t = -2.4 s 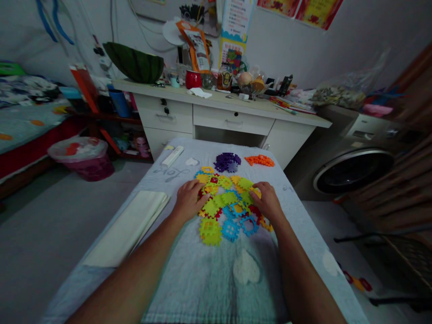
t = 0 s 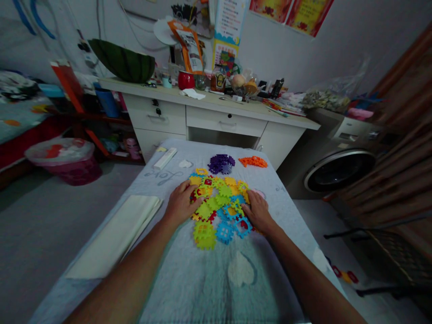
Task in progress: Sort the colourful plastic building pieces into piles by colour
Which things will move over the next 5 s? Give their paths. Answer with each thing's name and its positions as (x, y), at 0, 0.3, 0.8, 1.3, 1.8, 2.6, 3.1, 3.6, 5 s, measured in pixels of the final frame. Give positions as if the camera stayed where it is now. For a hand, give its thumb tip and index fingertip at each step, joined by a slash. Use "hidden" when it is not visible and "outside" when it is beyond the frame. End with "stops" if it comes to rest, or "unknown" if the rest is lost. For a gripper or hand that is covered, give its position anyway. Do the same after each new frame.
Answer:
bunch of orange plastic building pieces: (253, 162) (253, 162) (250, 159) (247, 160) (249, 166) (218, 192) stops
right hand: (242, 204)/(245, 191) (245, 184)/(245, 178) (248, 160)/(261, 152) (241, 163)/(248, 158) (251, 173)/(248, 167) (239, 168)/(246, 159) (241, 167)/(249, 162) (247, 172)/(249, 166) (239, 184)/(245, 173)

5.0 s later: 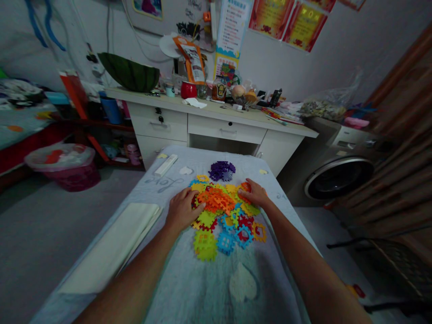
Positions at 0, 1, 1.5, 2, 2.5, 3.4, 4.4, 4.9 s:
bunch of purple plastic building pieces: (221, 170) (221, 170) (221, 170) (221, 170) (221, 170) (221, 170) (221, 169) (215, 182)
left hand: (202, 204)/(199, 194) (219, 224)/(220, 203) (210, 211)/(208, 201) (211, 212)/(208, 195) (218, 224)/(219, 207) (201, 198)/(198, 191) (202, 201)/(199, 192) (192, 191)/(196, 188)
right hand: (240, 191)/(246, 180) (232, 191)/(233, 182) (230, 200)/(225, 193) (236, 212)/(234, 212) (253, 200)/(252, 193) (218, 187)/(218, 180) (221, 180)/(222, 162) (216, 198)/(213, 171)

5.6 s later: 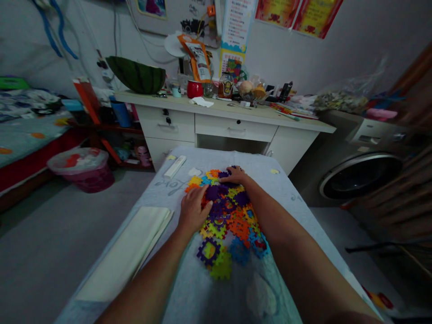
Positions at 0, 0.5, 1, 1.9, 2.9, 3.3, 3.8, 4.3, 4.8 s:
left hand: (210, 201)/(208, 186) (209, 199)/(209, 190) (202, 194)/(206, 192) (208, 199)/(209, 197) (215, 205)/(213, 202) (219, 209)/(217, 203) (215, 211)/(218, 204) (218, 211)/(215, 200) (220, 216)/(220, 205)
right hand: (219, 181)/(228, 168) (227, 184)/(230, 172) (226, 200)/(220, 189) (228, 192)/(224, 181) (227, 224)/(224, 202) (225, 218)/(224, 200) (228, 224)/(226, 209) (226, 221)/(223, 205) (249, 193)/(245, 185)

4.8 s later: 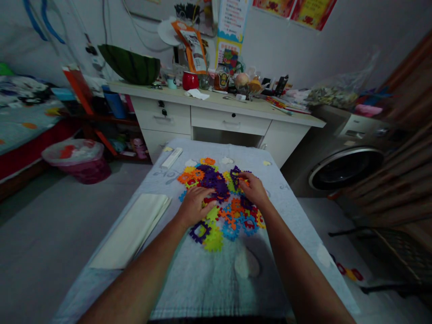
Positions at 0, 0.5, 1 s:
left hand: (214, 201)/(214, 192) (207, 195)/(204, 185) (208, 193)/(207, 187)
right hand: (240, 182)/(238, 175) (233, 183)/(237, 173) (243, 191)/(242, 177)

